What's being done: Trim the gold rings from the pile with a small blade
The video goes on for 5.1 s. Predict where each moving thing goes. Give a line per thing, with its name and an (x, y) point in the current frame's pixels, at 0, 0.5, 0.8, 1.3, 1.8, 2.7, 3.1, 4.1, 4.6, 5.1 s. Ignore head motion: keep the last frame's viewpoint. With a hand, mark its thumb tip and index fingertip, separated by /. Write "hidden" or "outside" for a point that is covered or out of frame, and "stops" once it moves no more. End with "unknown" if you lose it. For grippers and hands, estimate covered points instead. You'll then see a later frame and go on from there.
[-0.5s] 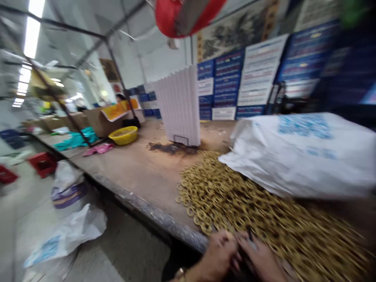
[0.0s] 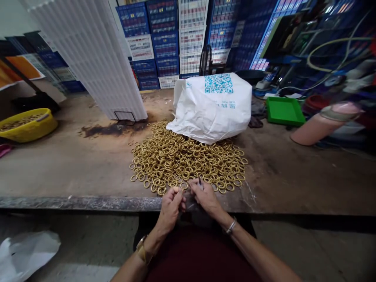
small blade: (200, 183) (187, 195) (186, 190) (186, 179) (194, 179) (193, 183) (192, 184) (189, 187) (191, 171) (191, 182)
gold ring: (184, 186) (181, 194) (182, 194) (178, 199) hidden hidden hidden hidden hidden hidden
gold ring: hidden hidden hidden hidden (183, 185) (183, 192) (183, 191) (182, 196) hidden hidden
left hand: (183, 190)/(184, 196) (182, 191)/(182, 197) (183, 195)/(183, 202) (177, 194)/(179, 195) (178, 188)/(179, 187) (183, 191)/(184, 193) (180, 191)/(182, 198) (179, 194)/(180, 200) (178, 195)/(180, 192) (178, 184)/(179, 184)
right hand: (191, 185)/(189, 190) (189, 199)/(184, 198) (190, 194)/(185, 193) (191, 182)/(186, 177) (188, 179)/(185, 180) (183, 185)/(185, 190) (182, 185)/(185, 190) (192, 191)/(187, 189) (194, 174)/(193, 173) (186, 182)/(184, 182)

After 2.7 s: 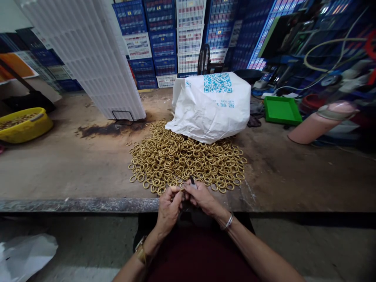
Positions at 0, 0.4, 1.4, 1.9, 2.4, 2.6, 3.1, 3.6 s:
small blade: (193, 183) (192, 184) (189, 187) (190, 171) (191, 182) (193, 183) (193, 183) (186, 193)
gold ring: hidden hidden hidden hidden (183, 183) (182, 185) (182, 191) (179, 191)
left hand: (183, 191)/(184, 194) (181, 191)/(182, 198) (180, 195)/(181, 201) (178, 195)/(180, 192) (179, 184)/(179, 184) (179, 185)/(180, 188) (181, 191)/(183, 195) (179, 191)/(180, 195)
right hand: (183, 185)/(185, 190) (182, 186)/(185, 190) (192, 191)/(187, 189) (193, 174)/(192, 173) (186, 182)/(184, 182) (184, 184)/(184, 186) (184, 185)/(184, 188) (188, 195)/(185, 198)

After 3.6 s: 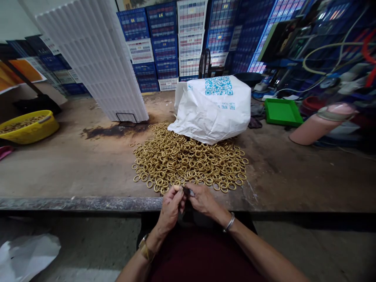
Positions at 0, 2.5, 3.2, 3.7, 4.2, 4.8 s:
small blade: (189, 192) hidden hidden (201, 186) (195, 186) (190, 199)
gold ring: hidden hidden hidden (190, 193) (184, 196) (182, 196)

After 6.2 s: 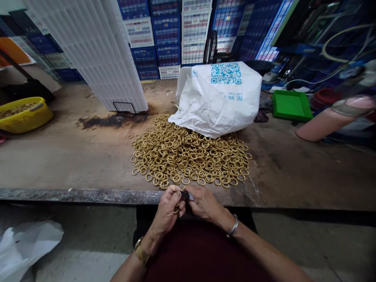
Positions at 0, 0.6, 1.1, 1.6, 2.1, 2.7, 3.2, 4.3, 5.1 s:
small blade: (187, 196) (194, 183) (196, 177) (198, 182) (196, 178) (199, 181) (192, 192) (203, 182) (199, 183)
left hand: (180, 192)/(179, 193) (181, 197)/(182, 203) (177, 189)/(179, 190) (185, 184)/(185, 182) (186, 185)/(186, 191) (185, 187)/(185, 192) (186, 188)/(185, 195) (183, 189)/(181, 193) (189, 189)/(190, 196)
right hand: (191, 198)/(187, 199) (197, 188)/(193, 183) (200, 180)/(194, 175) (188, 185)/(190, 189) (186, 180)/(190, 184) (191, 182)/(191, 187) (194, 194)/(190, 195) (200, 184)/(201, 182) (190, 186)/(192, 190)

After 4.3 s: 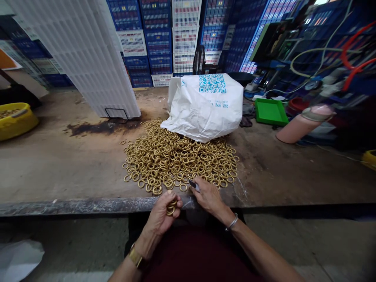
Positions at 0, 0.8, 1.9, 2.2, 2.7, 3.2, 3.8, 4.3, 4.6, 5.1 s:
small blade: (194, 186) (191, 186) (185, 198) (185, 197) (185, 186) (188, 187) (187, 193) (189, 187) (187, 194) (183, 196)
left hand: (175, 193)/(173, 197) (181, 193)/(182, 200) (177, 195)/(177, 199) (176, 196)/(177, 200) (169, 195)/(170, 202) (170, 194)/(169, 198) (175, 192)/(176, 196) (178, 193)/(179, 199) (178, 192)/(178, 198) (178, 194)/(178, 202)
right hand: (192, 188)/(193, 186) (182, 190)/(184, 194) (184, 200)/(183, 205) (184, 200)/(182, 204) (184, 189)/(185, 185) (186, 189)/(185, 188) (180, 193)/(180, 194) (180, 189)/(182, 192) (185, 194)/(184, 197) (186, 197)/(183, 198)

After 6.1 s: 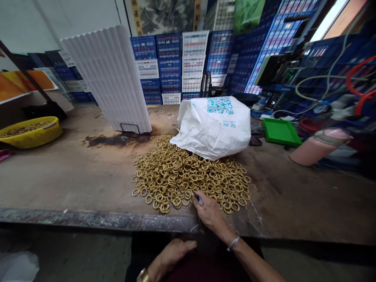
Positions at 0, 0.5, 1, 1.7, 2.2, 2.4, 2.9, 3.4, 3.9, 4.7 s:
small blade: (199, 199) (201, 209) (199, 206) (193, 219) (193, 205) (191, 194) (193, 194) (202, 199) (203, 203) (195, 214)
gold ring: hidden (189, 213) (188, 214) (187, 215) (191, 220) (184, 220) (179, 227) hidden hidden hidden
right hand: (195, 199)/(193, 199) (191, 213)/(194, 218) (190, 210)/(194, 215) (194, 223)/(192, 226) (196, 209)/(192, 206) (191, 197)/(192, 194) (191, 196)/(191, 197) (192, 204)/(192, 205) (193, 206)/(195, 210) (199, 218)/(196, 220)

